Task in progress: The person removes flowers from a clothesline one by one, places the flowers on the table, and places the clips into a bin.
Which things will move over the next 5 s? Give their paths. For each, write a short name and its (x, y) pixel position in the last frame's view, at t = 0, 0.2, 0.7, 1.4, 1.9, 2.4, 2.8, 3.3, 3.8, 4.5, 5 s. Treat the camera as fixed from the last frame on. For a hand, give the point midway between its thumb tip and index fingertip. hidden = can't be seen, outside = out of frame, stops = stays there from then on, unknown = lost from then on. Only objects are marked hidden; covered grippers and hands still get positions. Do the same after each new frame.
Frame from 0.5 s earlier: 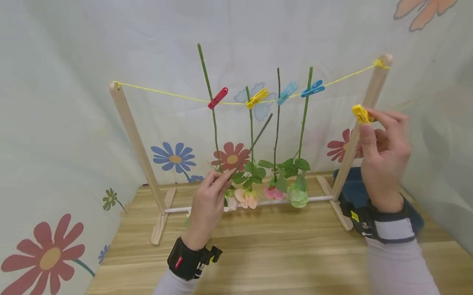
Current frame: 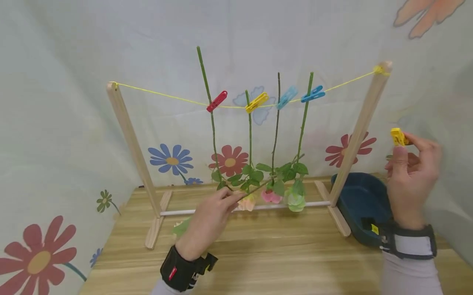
beige flower with dark stem: (231, 204) (232, 217) (250, 240) (250, 247) (248, 247) (243, 250) stops
yellow clothespin: (398, 137) (404, 136) (374, 149) (353, 191) (353, 198) (353, 208) (353, 208) (353, 208) (353, 208) hidden hidden
left hand: (245, 201) (250, 215) (253, 241) (254, 246) (249, 244) (253, 230) (248, 207) (231, 181) (224, 173) (217, 150) (217, 139)
right hand: (396, 139) (402, 138) (377, 151) (361, 190) unknown

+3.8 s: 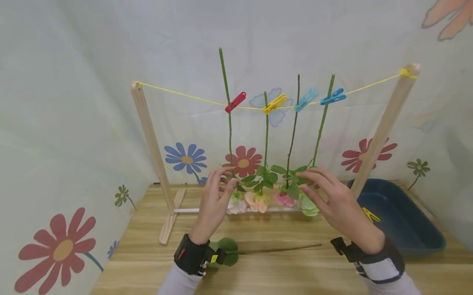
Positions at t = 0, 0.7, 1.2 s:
left hand: (239, 173) (232, 150) (233, 139)
right hand: (300, 181) (274, 133) (249, 101)

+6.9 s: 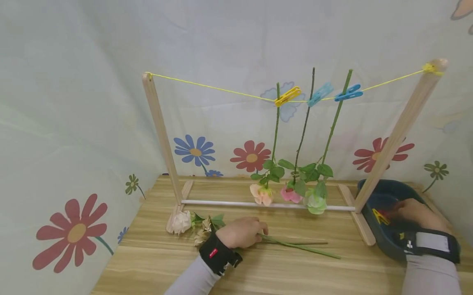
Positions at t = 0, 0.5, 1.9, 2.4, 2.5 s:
red clothespin: (395, 203) (390, 218) hidden hidden hidden
left hand: (267, 236) (263, 211) (260, 172) (270, 150) unknown

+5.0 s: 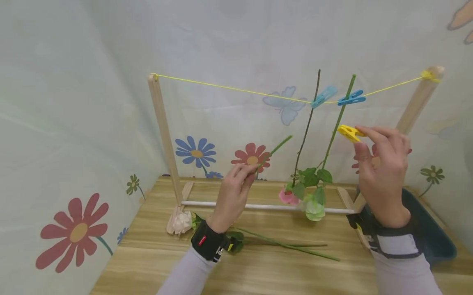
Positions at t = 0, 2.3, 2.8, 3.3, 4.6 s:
peach rose with leafy stem: (253, 168) (251, 226) (251, 229) (252, 245) (252, 245)
left hand: (261, 171) (271, 228) (271, 227) (272, 219) (286, 158)

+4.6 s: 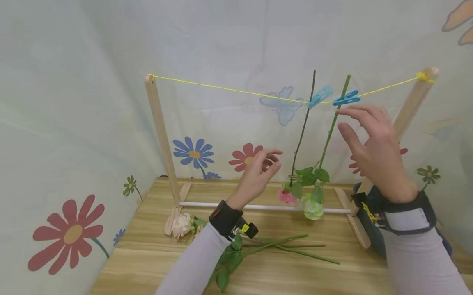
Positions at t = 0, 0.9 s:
left hand: (283, 158) (302, 143)
right hand: (338, 121) (324, 94)

